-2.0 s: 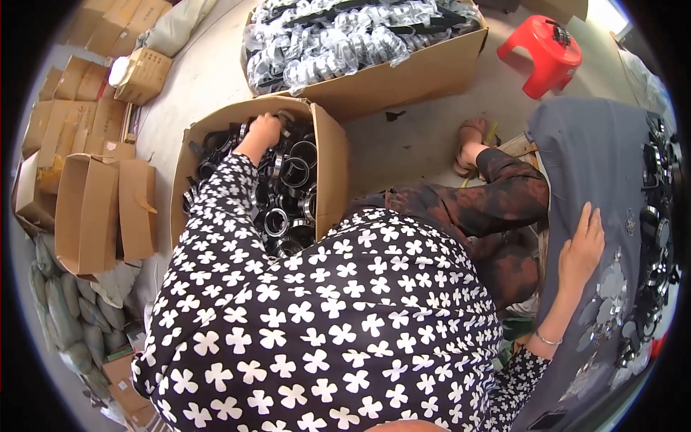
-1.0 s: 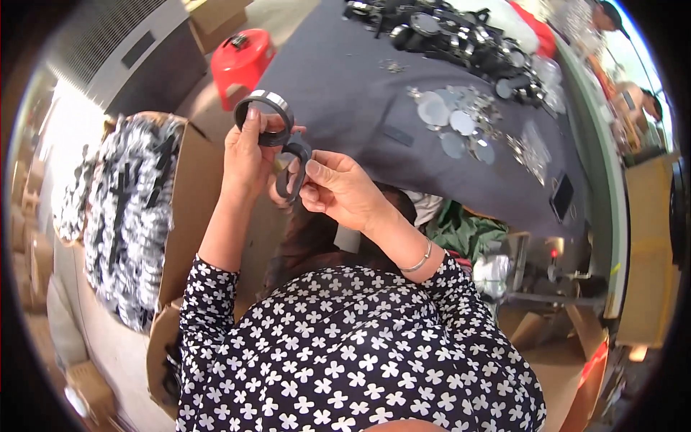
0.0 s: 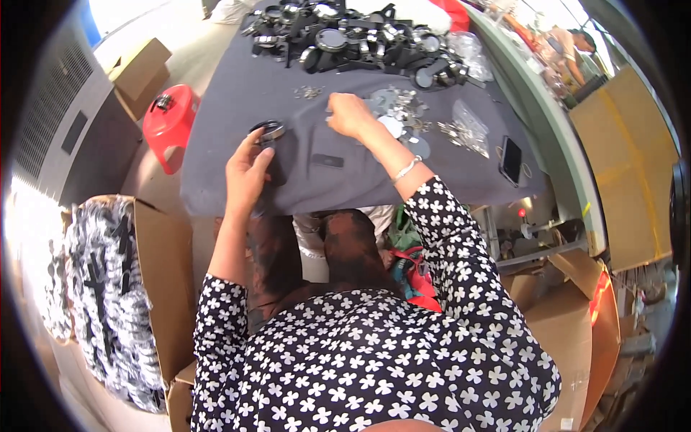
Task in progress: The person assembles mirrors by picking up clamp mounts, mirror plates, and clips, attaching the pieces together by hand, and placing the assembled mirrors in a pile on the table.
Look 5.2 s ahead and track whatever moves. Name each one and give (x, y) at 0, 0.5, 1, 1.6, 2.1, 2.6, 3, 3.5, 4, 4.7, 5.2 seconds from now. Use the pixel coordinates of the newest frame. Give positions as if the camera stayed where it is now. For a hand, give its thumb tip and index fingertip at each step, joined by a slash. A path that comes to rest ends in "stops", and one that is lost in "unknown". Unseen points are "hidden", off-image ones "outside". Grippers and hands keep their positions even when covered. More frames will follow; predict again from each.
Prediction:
round mirror plate with tab: hidden (304, 103) (271, 125) stops
tiny metal spring clip: hidden hidden hidden hidden hidden hidden hidden hidden hidden (405, 111) (321, 137)
left hand: (271, 150)/(264, 129) (278, 150)/(266, 122) (283, 151)/(261, 120) (276, 143)/(277, 135) (269, 139)/(274, 134) (268, 139)/(272, 134) (268, 138)/(272, 132) (264, 137)/(268, 131) (260, 136)/(266, 130) (265, 135)/(270, 131) (269, 135)/(273, 131)
right hand: (333, 115)/(332, 109) (318, 97)/(318, 94) (284, 133)/(285, 131) (289, 138)/(287, 132) (328, 82)/(329, 82) (340, 109)/(342, 108) (368, 87)/(369, 86) (441, 99)/(441, 99) (444, 108)/(443, 108) (411, 116)/(407, 113) (329, 134)/(327, 129)

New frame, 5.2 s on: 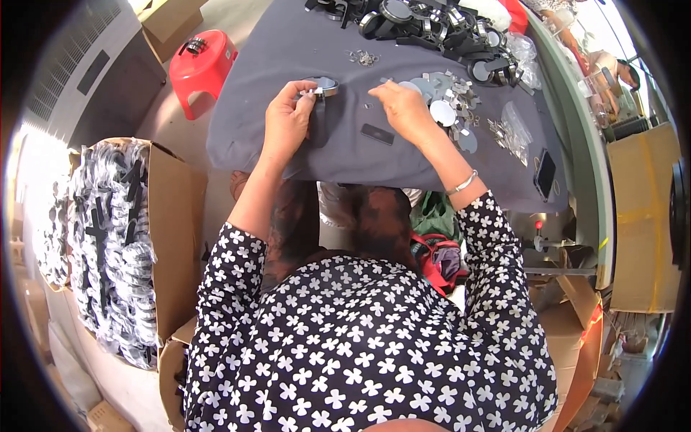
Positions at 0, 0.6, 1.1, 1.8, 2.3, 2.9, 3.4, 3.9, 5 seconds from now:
tiny metal spring clip: (366, 106) (360, 98) (321, 94) (323, 93) hidden hidden hidden hidden hidden
thin metal pin: hidden hidden hidden hidden hidden hidden (468, 97) (325, 92) (318, 95)
right hand: (376, 104)/(374, 99) (361, 99)/(365, 97) (332, 99)/(330, 94) (337, 89)/(340, 89) (493, 98)/(491, 99) (490, 120)/(490, 121) (471, 100)/(471, 95) (331, 91)/(330, 92) (325, 93)/(337, 84)

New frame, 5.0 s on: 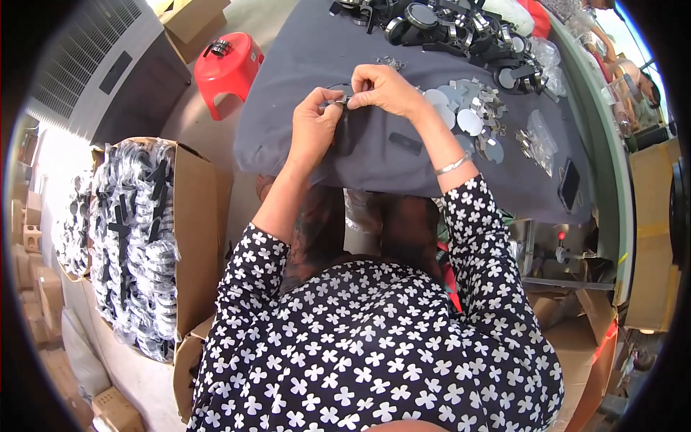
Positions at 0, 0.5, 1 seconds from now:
flat black rectangular piece: (405, 143) (395, 139) (374, 118)
left hand: (337, 101)/(341, 98) (334, 98)/(329, 91) (316, 101)/(317, 105)
right hand: (348, 100)/(359, 91) (392, 140)/(395, 126) (373, 120)/(373, 112)

